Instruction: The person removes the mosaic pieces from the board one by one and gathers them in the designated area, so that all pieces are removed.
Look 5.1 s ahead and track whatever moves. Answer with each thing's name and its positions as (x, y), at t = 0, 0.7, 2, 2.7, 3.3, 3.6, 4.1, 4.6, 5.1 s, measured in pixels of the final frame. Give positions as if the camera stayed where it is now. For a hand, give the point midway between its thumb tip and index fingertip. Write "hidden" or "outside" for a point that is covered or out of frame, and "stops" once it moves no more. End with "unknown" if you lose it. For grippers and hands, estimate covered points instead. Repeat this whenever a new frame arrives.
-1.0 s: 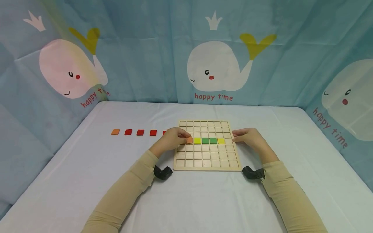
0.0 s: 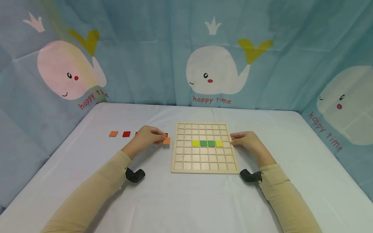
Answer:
orange square tile: (167, 140) (160, 146) (163, 148) stops
left hand: (162, 138) (155, 144) (158, 145) (172, 136) (183, 136) (186, 137) (191, 140) (192, 141) (193, 142)

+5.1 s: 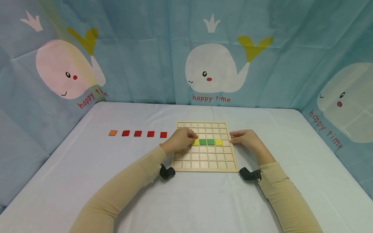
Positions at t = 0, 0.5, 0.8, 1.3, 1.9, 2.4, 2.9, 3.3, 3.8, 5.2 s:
yellow square tile: (196, 142) (196, 142) (192, 139) (172, 136) (157, 138) (149, 141) (146, 144) stops
left hand: (193, 140) (192, 140) (188, 137) (168, 134) (152, 136) (143, 139) (142, 142) (143, 142) (143, 142) (189, 135)

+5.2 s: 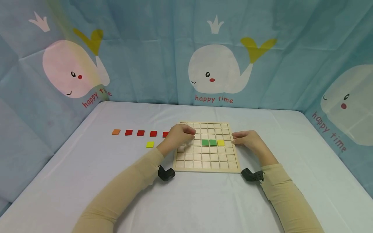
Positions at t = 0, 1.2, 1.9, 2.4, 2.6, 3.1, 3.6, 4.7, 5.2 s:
green square tile: (205, 142) (205, 142) (206, 142) (204, 141) (201, 140) (186, 140) (164, 138) (137, 142) (136, 143)
left hand: (192, 136) (202, 140) (203, 140) (202, 140) (197, 139) (182, 138) (160, 136) (132, 139) (132, 140)

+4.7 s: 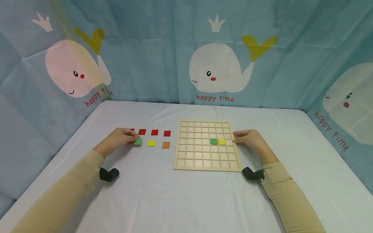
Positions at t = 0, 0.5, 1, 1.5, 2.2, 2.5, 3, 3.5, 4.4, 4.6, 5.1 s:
left hand: (133, 138) (133, 139) (133, 138) (152, 133) (187, 133) (193, 134) (203, 136) (210, 137) stops

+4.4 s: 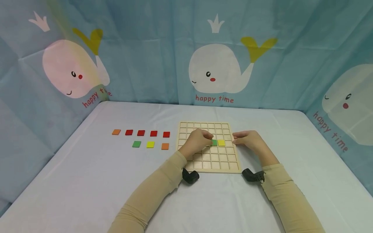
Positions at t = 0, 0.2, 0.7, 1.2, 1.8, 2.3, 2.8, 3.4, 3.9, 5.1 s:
green square tile: (214, 142) (214, 142) (214, 142) (213, 142) (214, 142) (201, 140) (179, 139) (155, 137) (139, 138) (125, 142)
left hand: (210, 140) (210, 140) (210, 139) (211, 140) (210, 140) (198, 137) (174, 136) (150, 133) (134, 133) (120, 139)

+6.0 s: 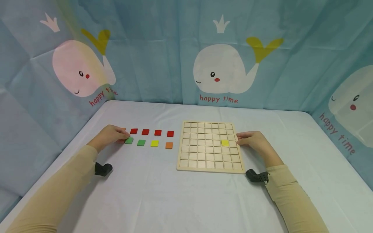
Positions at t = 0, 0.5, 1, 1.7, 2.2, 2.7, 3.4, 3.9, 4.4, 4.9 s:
left hand: (124, 137) (136, 129) (169, 128) (199, 133) (211, 137) (218, 140) (221, 141) stops

